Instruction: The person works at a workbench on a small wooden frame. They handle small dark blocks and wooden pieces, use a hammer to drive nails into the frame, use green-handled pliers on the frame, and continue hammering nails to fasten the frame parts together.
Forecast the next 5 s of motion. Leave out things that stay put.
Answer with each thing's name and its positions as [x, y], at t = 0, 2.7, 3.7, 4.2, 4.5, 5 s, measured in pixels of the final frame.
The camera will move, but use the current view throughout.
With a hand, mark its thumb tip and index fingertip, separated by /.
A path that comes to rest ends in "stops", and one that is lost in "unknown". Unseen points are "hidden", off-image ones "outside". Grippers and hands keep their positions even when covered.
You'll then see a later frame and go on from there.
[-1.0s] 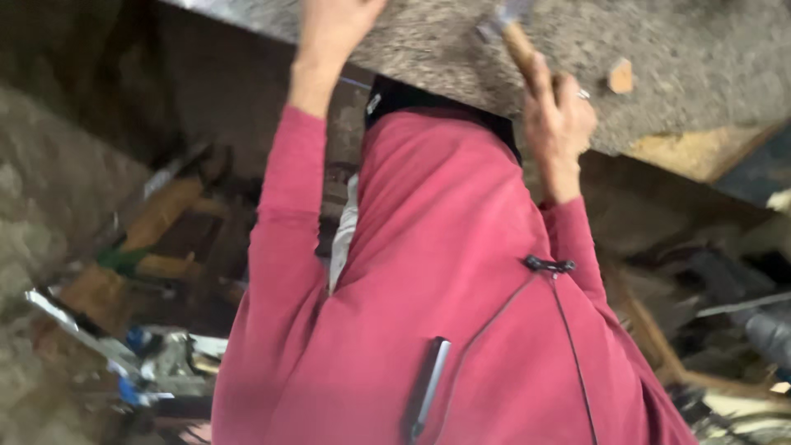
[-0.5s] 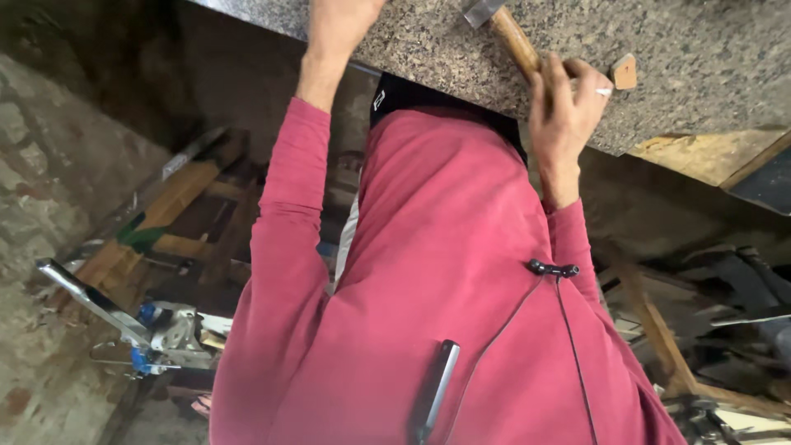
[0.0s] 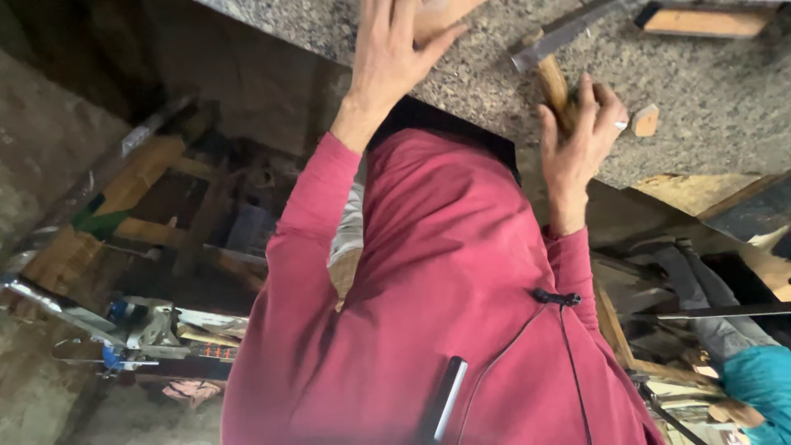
hammer with wooden handle: [556, 89] [581, 85] stops
small wooden frame: [442, 12] outside outside outside stops
left hand: [457, 30]/outside [415, 6]/outside outside unknown
right hand: [544, 105]/[585, 78] outside [647, 55]/[668, 31] [628, 69]/[647, 38] [539, 82]/[577, 22] outside

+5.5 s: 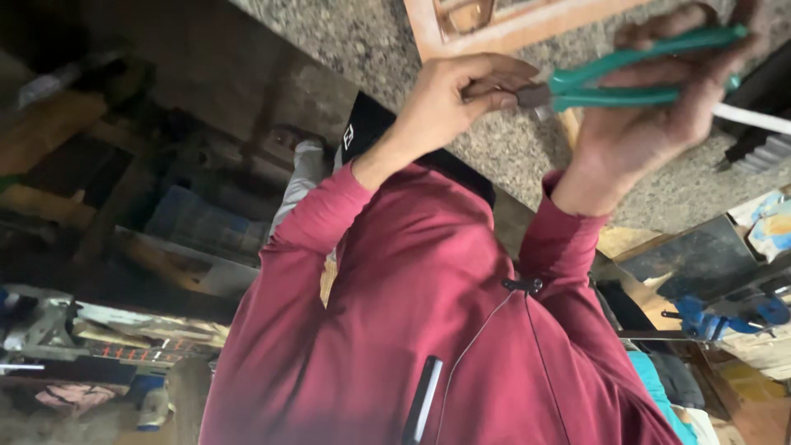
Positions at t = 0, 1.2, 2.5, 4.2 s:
green-handled pliers: [612, 82] outside outside outside
small wooden frame: [501, 17] outside outside outside
left hand: [512, 98]/[527, 69] outside outside outside
right hand: [736, 76]/[740, 17] [726, 8]/outside [711, 16]/outside outside

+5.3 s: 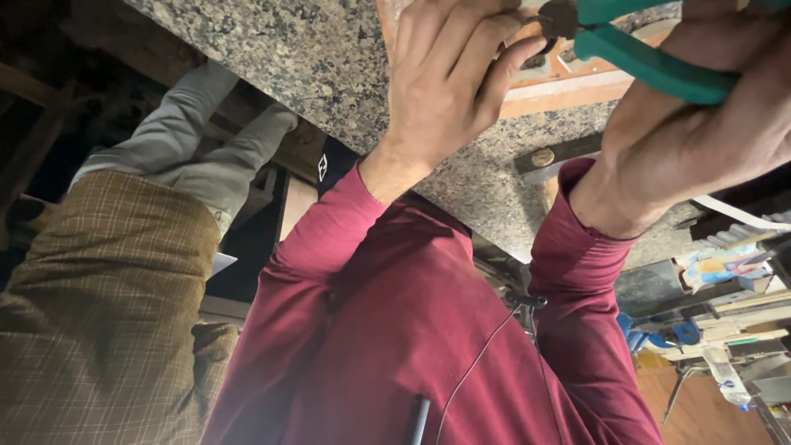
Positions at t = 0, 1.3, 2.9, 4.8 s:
green-handled pliers: [643, 35] [636, 33] [759, 12] [636, 72]
small wooden frame: [562, 56] [558, 59] [585, 44] [545, 67]
right hand: [780, 48]/[750, 32] [787, 39]/[735, 19] outside [754, 121]/[756, 92]

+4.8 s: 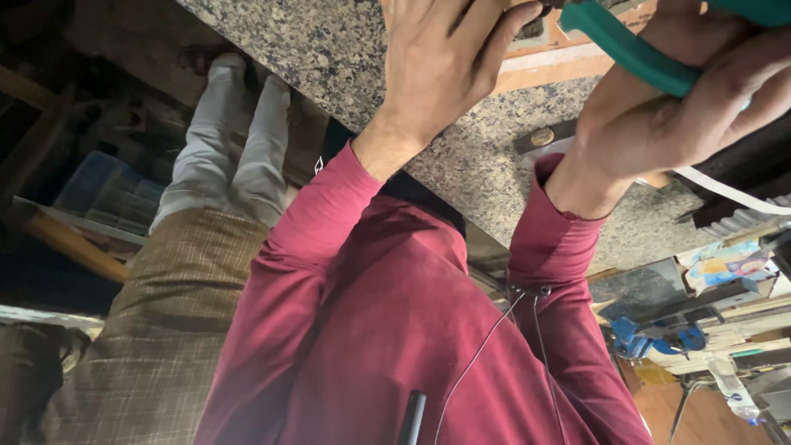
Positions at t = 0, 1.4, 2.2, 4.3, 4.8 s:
green-handled pliers: [637, 31] [646, 11] outside [681, 66] [648, 79]
small wooden frame: [544, 37] [555, 35] hidden [563, 21] [507, 44]
right hand: [761, 73]/[763, 39] [784, 28]/outside outside outside/[768, 7] [760, 99]/[779, 56]

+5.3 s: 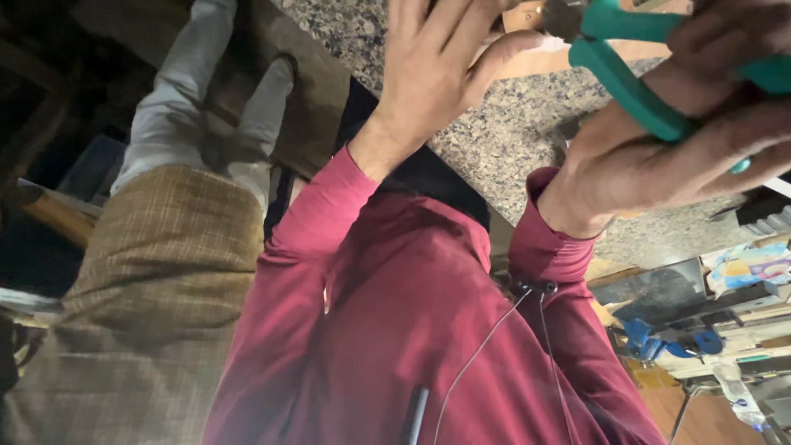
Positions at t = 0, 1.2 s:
green-handled pliers: [649, 62] [628, 44]
right hand: [790, 127]/outside [754, 115]/[755, 57]

